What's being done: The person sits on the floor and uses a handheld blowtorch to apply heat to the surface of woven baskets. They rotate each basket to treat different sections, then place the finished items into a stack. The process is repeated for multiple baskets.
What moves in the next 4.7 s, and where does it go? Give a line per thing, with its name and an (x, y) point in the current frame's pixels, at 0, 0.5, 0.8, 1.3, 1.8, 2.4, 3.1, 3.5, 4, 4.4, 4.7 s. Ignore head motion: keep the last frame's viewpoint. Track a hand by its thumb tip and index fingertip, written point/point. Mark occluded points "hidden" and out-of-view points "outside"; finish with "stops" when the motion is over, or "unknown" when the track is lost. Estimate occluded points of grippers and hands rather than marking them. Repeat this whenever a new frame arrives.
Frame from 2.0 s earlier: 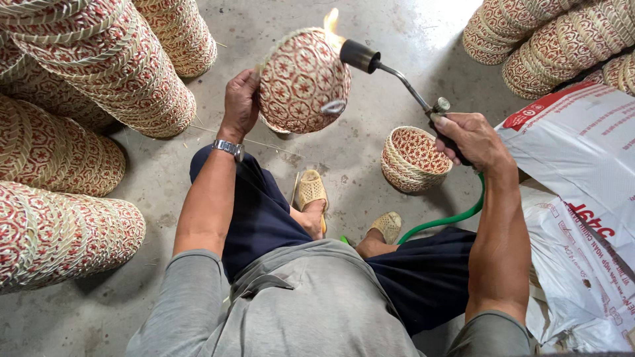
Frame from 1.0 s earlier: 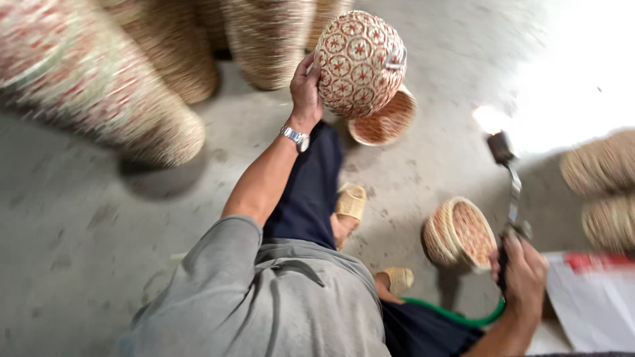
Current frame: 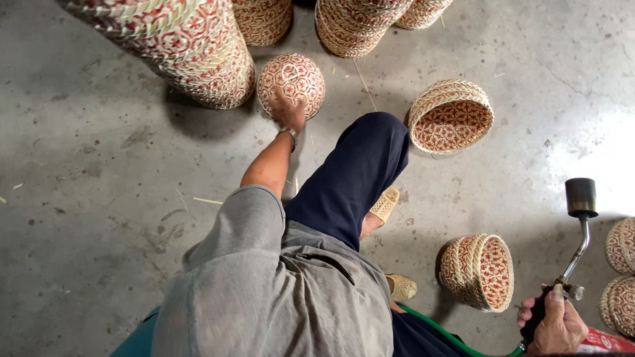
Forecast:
handheld gas blowtorch: (575, 260) (571, 250) (597, 260) outside outside outside outside outside (630, 233) (575, 227) (502, 190)
red-patterned woven dome basket: (291, 87) (307, 78) (312, 75) stops
short stack of nested woven baskets: (450, 117) (450, 117) (450, 117) (450, 117) (450, 117) (450, 117) (450, 117) (455, 110) (423, 144) (428, 163) (453, 194)
left hand: (308, 97)/(274, 81) (320, 96)/(292, 82) (379, 88)/(373, 76) (469, 189)/(465, 168) (460, 145)/(441, 117) (410, 33)/(365, 12) (452, 80)/(450, 65) (430, 95)/(438, 83) (426, 115)/(429, 116) (438, 157)/(435, 133) (439, 185)/(443, 181)
right hand: (557, 288)/(539, 292) (555, 283)/(539, 288) (578, 291)/(558, 300) (612, 296)/(599, 309) (625, 309)/(615, 320) (596, 300)/(581, 314) (594, 269)/(583, 284) (596, 270)/(588, 282) (583, 257)/(575, 271) (520, 247)/(520, 255) (465, 210)/(460, 223)

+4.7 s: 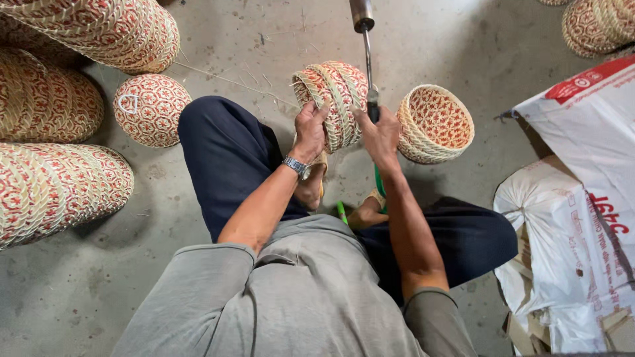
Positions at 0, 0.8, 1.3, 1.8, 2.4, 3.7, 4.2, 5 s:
handheld gas blowtorch: (369, 64) (396, 76) (391, 100) (387, 85) (371, 94) (384, 99) (372, 99) (378, 98)
red-patterned woven dome basket: (316, 99) (315, 39) (265, 29) (248, 48) (237, 57) (236, 23) (250, 15) (244, 20)
short stack of nested woven baskets: (339, 102) (338, 168) stops
left hand: (325, 104)/(328, 97) (280, 53)/(283, 37) (193, 23)/(213, 29) (172, 2)/(177, 37) (180, 0)/(176, 36) (169, 26)/(191, 9) (187, 39)/(208, 19) (157, 6)/(182, 14)
right hand: (355, 109)/(365, 120) (392, 116)/(390, 117) (418, 136)/(424, 159) (413, 132)/(417, 153) (403, 134)/(410, 149) (416, 143)/(423, 164) (401, 145)/(404, 155) (413, 138)/(414, 161)

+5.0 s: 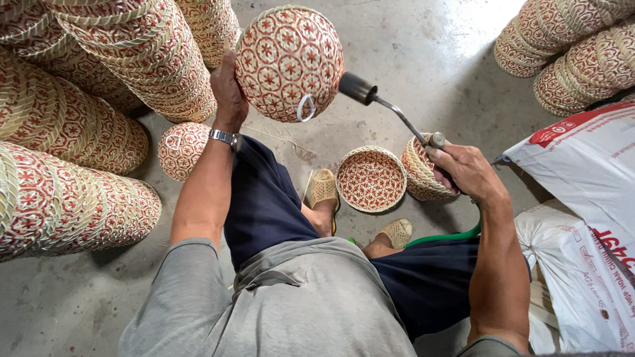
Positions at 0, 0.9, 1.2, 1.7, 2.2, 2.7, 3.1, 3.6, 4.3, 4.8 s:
handheld gas blowtorch: (402, 117) (384, 107) (384, 112) (386, 128) (382, 127) (402, 118) (406, 116) (404, 109) (414, 91) (399, 69)
red-patterned woven dome basket: (289, 63) (304, 73) (303, 80) (299, 73) (299, 72) (298, 58) (299, 58) (305, 61) (305, 50) (333, 76)
left hand: (224, 52)/(241, 58) (284, 86)/(292, 82) (276, 85)/(284, 80) (264, 81)/(272, 70) (261, 85)/(268, 76) (243, 67)/(252, 56) (251, 53)/(258, 46) (303, 83)/(306, 72) (309, 114)/(313, 104) (325, 142)/(332, 129)
right hand: (434, 149)/(436, 170) (407, 138)/(421, 160) (405, 142)/(416, 157) (409, 152)/(423, 172) (410, 153)/(417, 166) (431, 151)/(433, 173) (436, 148)/(438, 171) (429, 142)/(434, 163) (436, 127)/(442, 151) (420, 108)/(427, 135)

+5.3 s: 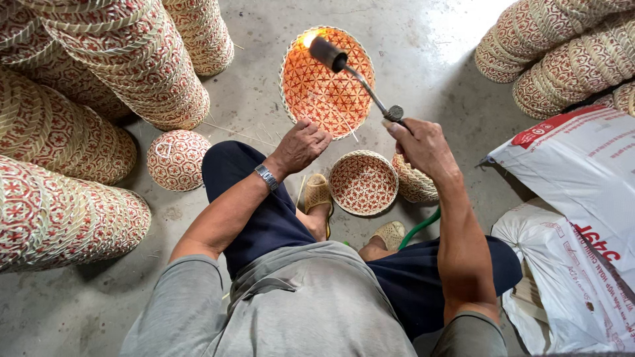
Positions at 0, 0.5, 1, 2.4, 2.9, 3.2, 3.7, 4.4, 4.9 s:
handheld gas blowtorch: (367, 87) (420, 71) (415, 81) (357, 135) (337, 135) (361, 146) (376, 132) (350, 125) (381, 130)
red-patterned woven dome basket: (326, 82) (341, 96) (362, 143) (327, 95) (316, 89) (292, 81) (292, 81) (317, 93) (300, 83)
left hand: (323, 146)/(329, 134) (348, 162)/(357, 147) (348, 134)/(334, 100) (299, 124)/(287, 110) (294, 126)/(278, 113) (278, 117)/(261, 109) (275, 116)/(260, 107) (296, 125)/(282, 116) (265, 99)/(265, 94)
right hand: (394, 122)/(399, 145) (401, 115)/(404, 128) (403, 133)/(416, 137) (374, 163)/(386, 175) (361, 160)/(371, 169) (384, 175)/(391, 182) (394, 163)/(403, 171) (367, 152)/(376, 165) (398, 161)/(402, 177)

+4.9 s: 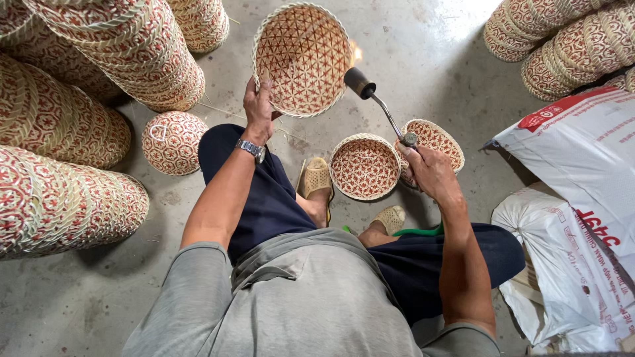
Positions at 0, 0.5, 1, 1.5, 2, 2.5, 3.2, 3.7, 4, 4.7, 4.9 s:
handheld gas blowtorch: (388, 114) (380, 110) (373, 108) (367, 116) (347, 132) (374, 103) (380, 105) (417, 104) (416, 104) (433, 111) (403, 114)
red-patterned woven dome basket: (303, 60) (317, 76) (331, 93) (333, 92) (336, 94) (328, 102) (328, 97) (329, 136) (318, 135) (300, 64) (301, 61)
left hand: (265, 77)/(264, 71) (280, 78)/(279, 75) (289, 87)/(295, 92) (293, 90)/(299, 90) (297, 94)/(298, 90) (293, 104)/(291, 100) (295, 113)/(267, 93) (312, 175)/(308, 157) (302, 167)/(298, 164) (303, 58)/(289, 63) (282, 44)/(284, 49)
right hand: (405, 148)/(407, 165) (395, 140)/(400, 157) (387, 143)/(393, 160) (383, 146)/(392, 162) (366, 154)/(382, 169) (390, 135)/(402, 147) (396, 140)/(396, 155) (422, 141)/(418, 159) (422, 143)/(419, 161) (434, 149)/(426, 165) (419, 156)/(413, 171)

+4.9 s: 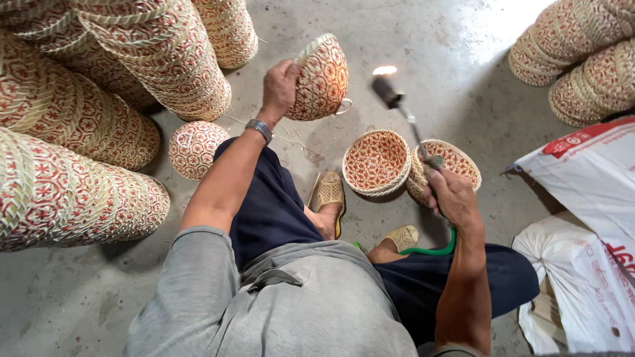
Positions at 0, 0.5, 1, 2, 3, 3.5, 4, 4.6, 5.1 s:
handheld gas blowtorch: (414, 129) (407, 118) (402, 124) (398, 129) (440, 103) (428, 100) (407, 99) (411, 103) (430, 106)
red-patterned woven dome basket: (316, 78) (306, 82) (304, 67) (304, 56) (200, 109) (190, 144) (194, 139) (192, 147) (177, 151)
left hand: (298, 62)/(300, 67) (255, 57)/(264, 69) (250, 73)/(270, 62) (263, 64)/(274, 72) (172, 142)/(172, 131) (170, 173)/(176, 170) (221, 142)/(189, 126) (205, 145)/(174, 140) (165, 86)/(145, 93)
right hand: (430, 170)/(424, 186) (432, 156)/(429, 178) (425, 162)/(423, 183) (420, 163)/(418, 185) (450, 137)/(447, 158) (440, 136)/(438, 152) (421, 135)/(420, 148) (425, 137)/(422, 156) (445, 143)/(443, 160)

